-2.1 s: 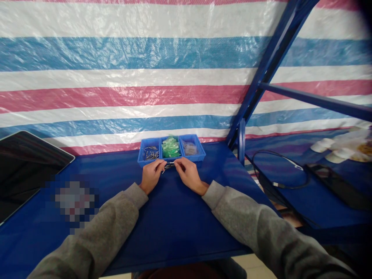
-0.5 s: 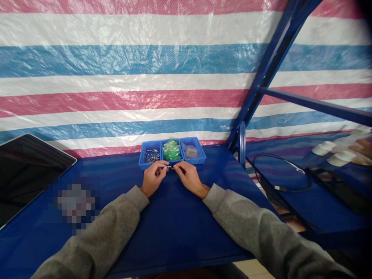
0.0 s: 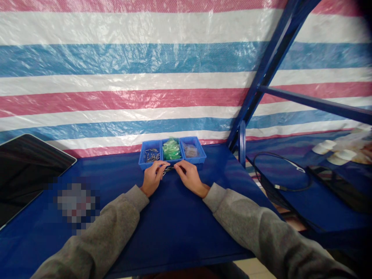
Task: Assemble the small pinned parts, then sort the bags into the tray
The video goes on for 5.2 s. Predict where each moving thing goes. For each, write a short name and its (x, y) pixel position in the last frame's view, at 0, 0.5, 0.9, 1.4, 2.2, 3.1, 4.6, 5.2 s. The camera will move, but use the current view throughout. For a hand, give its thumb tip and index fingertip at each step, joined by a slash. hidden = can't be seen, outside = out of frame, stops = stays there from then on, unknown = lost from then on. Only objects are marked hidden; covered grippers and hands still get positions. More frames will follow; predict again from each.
left hand: (165, 167)/(168, 165) (166, 168)/(170, 166) (167, 169)/(168, 167) (170, 170)/(168, 168) (154, 158)/(153, 156) (156, 166)/(160, 166) (165, 167)/(168, 170) (171, 176)/(168, 176)

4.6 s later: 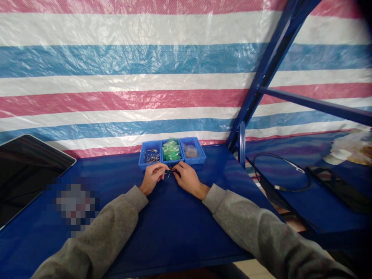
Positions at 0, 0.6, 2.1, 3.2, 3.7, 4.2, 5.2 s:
left hand: (165, 168)/(168, 170) (171, 177)/(168, 177) (166, 170)/(168, 169) (167, 170)/(168, 170) (166, 172)/(169, 174) (166, 170)/(168, 171) (165, 168)/(166, 167)

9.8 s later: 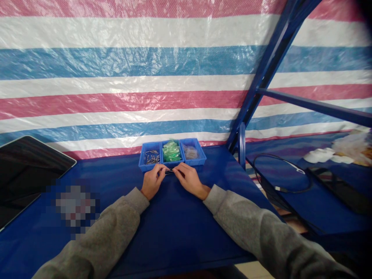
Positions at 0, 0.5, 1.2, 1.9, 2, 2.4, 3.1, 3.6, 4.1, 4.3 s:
left hand: (166, 171)/(168, 169) (167, 171)/(169, 169) (166, 171)/(170, 164) (168, 171)/(168, 171) (168, 171)/(169, 171) (167, 170)/(169, 169) (166, 171)/(168, 168) (166, 171)/(170, 162) (167, 172)/(171, 169) (168, 172)/(171, 171)

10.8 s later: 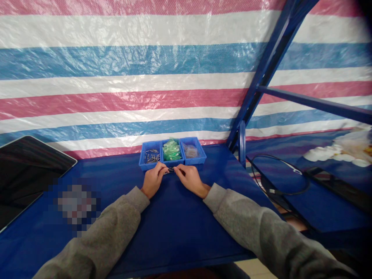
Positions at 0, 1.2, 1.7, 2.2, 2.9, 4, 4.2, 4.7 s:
left hand: (167, 169)/(168, 171) (168, 170)/(170, 166) (168, 170)/(169, 169) (165, 170)/(166, 168) (156, 163)/(158, 161) (163, 169)/(168, 172) (164, 168)/(168, 169) (169, 170)/(171, 169)

